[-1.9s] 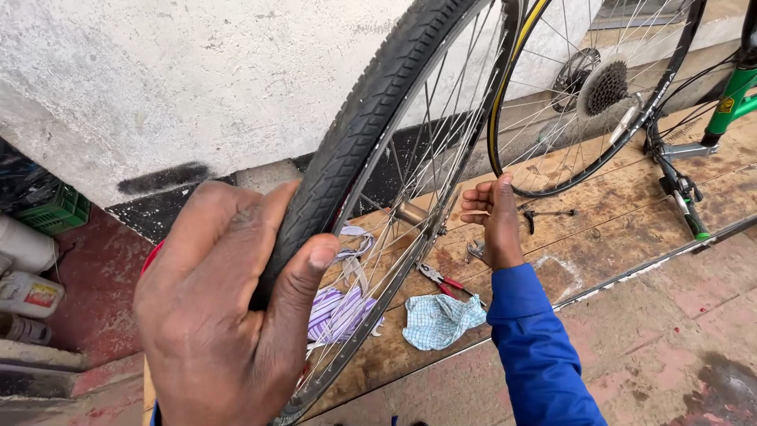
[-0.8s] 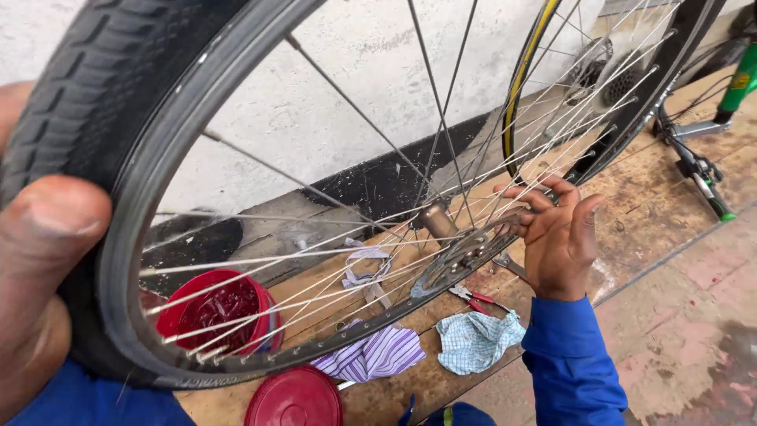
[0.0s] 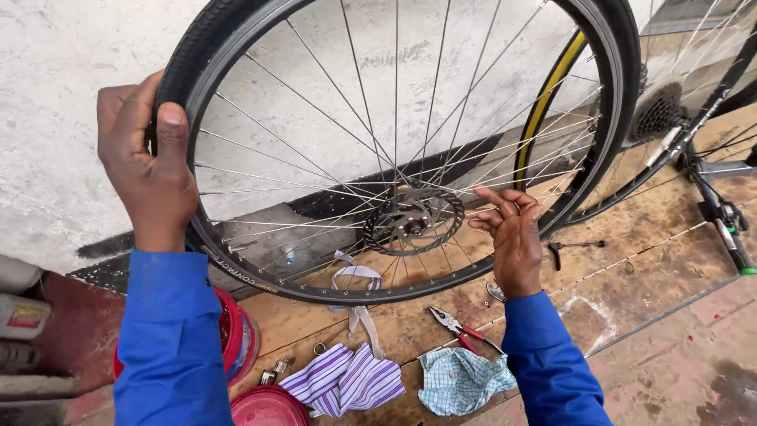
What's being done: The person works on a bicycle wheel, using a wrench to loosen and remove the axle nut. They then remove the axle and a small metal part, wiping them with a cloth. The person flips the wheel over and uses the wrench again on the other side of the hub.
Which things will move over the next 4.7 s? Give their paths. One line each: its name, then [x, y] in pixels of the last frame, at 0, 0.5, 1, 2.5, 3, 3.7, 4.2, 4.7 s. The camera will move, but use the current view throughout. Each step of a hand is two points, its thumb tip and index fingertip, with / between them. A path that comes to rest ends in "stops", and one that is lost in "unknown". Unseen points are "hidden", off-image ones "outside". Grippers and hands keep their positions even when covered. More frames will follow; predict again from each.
blue checkered cloth: [464, 379] [464, 379] [436, 355] [444, 342] [486, 384] stops
purple striped cloth: [345, 379] [345, 379] [345, 379] [345, 379] [340, 389] [462, 353] stops
flat dark wrench with reddish handle: [496, 292] [496, 292] [496, 292] [496, 292] [516, 294] [457, 281] [457, 286] [451, 292]
silver combination wrench: [319, 349] [319, 349] [319, 349] [319, 349] [319, 349] [319, 349] [352, 373] [354, 366]
beige cloth strip: [363, 324] [363, 324] [363, 324] [363, 324] [363, 324] [396, 316] [410, 317] [410, 317]
left hand: [171, 106]/[169, 71] [289, 224]/[271, 214] [414, 354]/[409, 345] [447, 331]/[418, 308] [388, 389]/[365, 355] [362, 331]/[350, 328] [352, 366]/[329, 361] [354, 353]/[333, 356]
right hand: [539, 208]/[505, 199] [498, 235]/[514, 214] [450, 352]/[454, 349] [485, 331]/[489, 323] [513, 313]/[523, 311] [458, 295]/[448, 299] [460, 306]/[456, 293] [457, 311]/[445, 288]

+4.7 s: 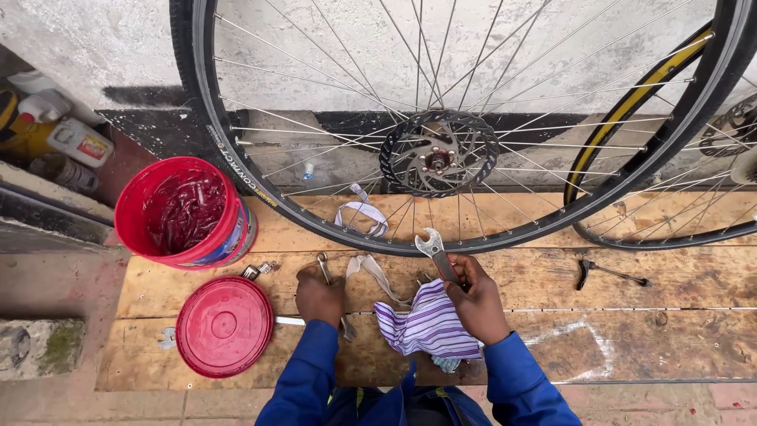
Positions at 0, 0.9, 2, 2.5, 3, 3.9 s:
flat dark wrench with reddish handle: [442, 260] [459, 251] [480, 246] [455, 235] [406, 226] [412, 196]
silver combination wrench: [334, 293] [425, 289] [480, 256] [470, 220] [495, 200] [469, 210]
left hand: [336, 282]/[316, 277] [423, 254]/[440, 265] [463, 246]/[450, 194] [449, 272]/[468, 260] [390, 249]/[406, 241] [388, 215]/[408, 204]
right hand: [446, 283]/[444, 256] [464, 283]/[459, 268] [478, 281]/[476, 283] [461, 252]/[462, 246] [481, 233]/[479, 229] [467, 237]/[456, 236]

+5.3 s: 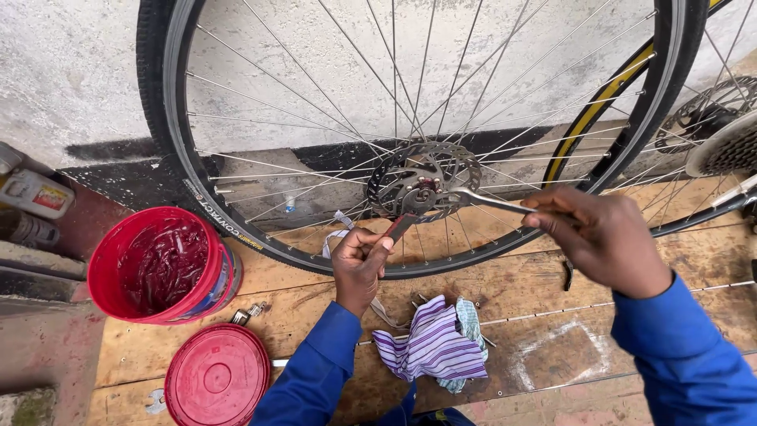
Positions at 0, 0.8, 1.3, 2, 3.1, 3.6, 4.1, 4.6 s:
silver combination wrench: [503, 205] [475, 169] [439, 224] [479, 187] [457, 161] [473, 186] [462, 217] [495, 225]
right hand: [530, 225]/[526, 207] [497, 169]/[509, 156] [446, 240]/[437, 252] [511, 189]/[517, 182] [471, 147]/[495, 132] [494, 192]/[520, 186] [471, 232]/[476, 249] [513, 236]/[520, 246]

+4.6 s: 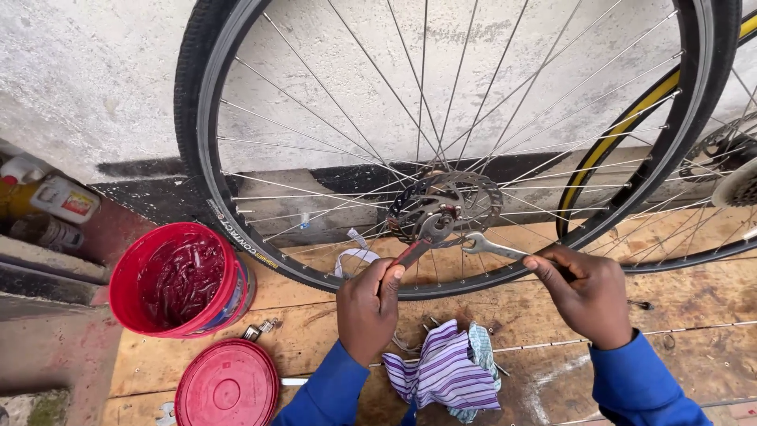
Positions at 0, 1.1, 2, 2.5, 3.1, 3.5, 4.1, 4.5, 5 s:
silver combination wrench: [509, 252] [505, 206] [499, 219] [491, 233] [509, 225] [505, 207] [491, 203] [503, 199] [485, 195]
left hand: [396, 271]/[402, 266] [394, 257]/[397, 254] [389, 255]/[397, 251] [387, 251]/[389, 256] [388, 262]/[397, 260] [392, 257]/[395, 259] stops
right hand: [527, 265]/[535, 274] [534, 203]/[567, 204] [518, 226]/[548, 226] [507, 236]/[529, 244] [535, 230]/[555, 235] [528, 205]/[564, 201] [513, 200]/[553, 188] [531, 195]/[572, 187] [508, 184]/[556, 169]

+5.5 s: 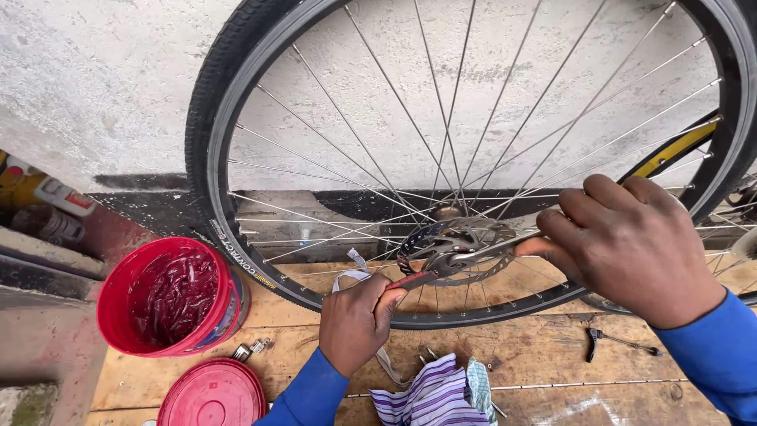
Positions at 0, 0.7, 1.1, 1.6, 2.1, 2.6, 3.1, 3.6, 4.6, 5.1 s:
flat dark wrench with reddish handle: [413, 280] [409, 287] [410, 281] [413, 283] [412, 278] [414, 282] [400, 296] [412, 314] [432, 402] [624, 360]
silver combination wrench: [502, 246] [506, 252] [502, 262] [499, 253] [497, 249] [503, 270] [631, 401] outside outside outside
left hand: [398, 292]/[386, 302] [417, 297]/[390, 311] [416, 297]/[396, 309] [419, 298]/[393, 313] [415, 291]/[393, 299] [418, 295]/[391, 305] [383, 311]/[391, 307] [391, 325]/[401, 325] [366, 379]/[379, 383] [381, 276]/[369, 238]
right hand: [521, 246]/[571, 230] [527, 277]/[553, 276] [525, 296]/[535, 297] [532, 273]/[556, 282] [519, 274]/[543, 289] [520, 282]/[543, 290] [572, 375]/[581, 420] [590, 405]/outside [449, 371]/[437, 370] [604, 293]/[592, 316]

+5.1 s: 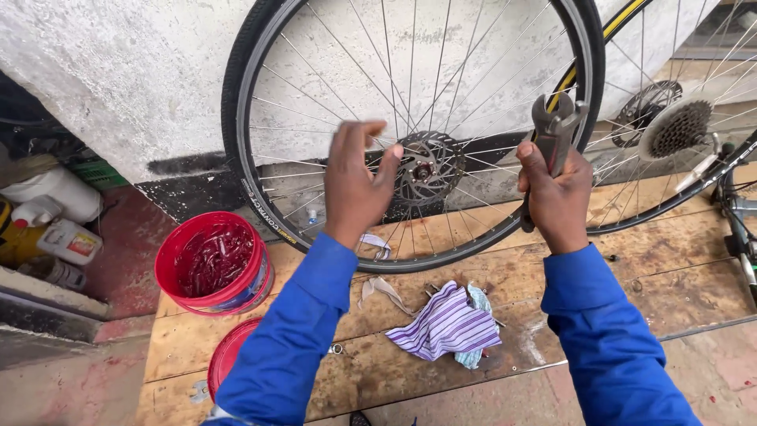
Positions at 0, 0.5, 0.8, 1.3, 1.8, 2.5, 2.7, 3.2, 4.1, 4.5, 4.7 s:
flat dark wrench with reddish handle: [539, 163] [512, 233] [500, 275] [501, 283] stops
silver combination wrench: [558, 148] [506, 238] [490, 279] [494, 285] stops
beige cloth strip: [383, 290] [383, 290] [383, 290] [386, 293] [384, 272] [440, 262] [440, 248] [424, 177] [416, 206] [416, 213] [413, 217]
left hand: [390, 144]/[379, 122] [407, 115]/[388, 102] [398, 196]/[395, 190] [376, 285]/[373, 279] [376, 284]/[370, 282] [442, 255]/[442, 263] [444, 247]/[437, 252] [373, 175]/[356, 165] [380, 180]/[372, 168] stops
right hand: [525, 138]/[523, 159] [505, 250]/[519, 259] [503, 292]/[509, 284] [441, 297]/[443, 292] [395, 276]/[393, 274] [446, 233]/[444, 255] [444, 227]/[440, 239] [431, 170]/[427, 164] [427, 168]/[430, 172] [433, 182]/[438, 189] [435, 187]/[445, 188]

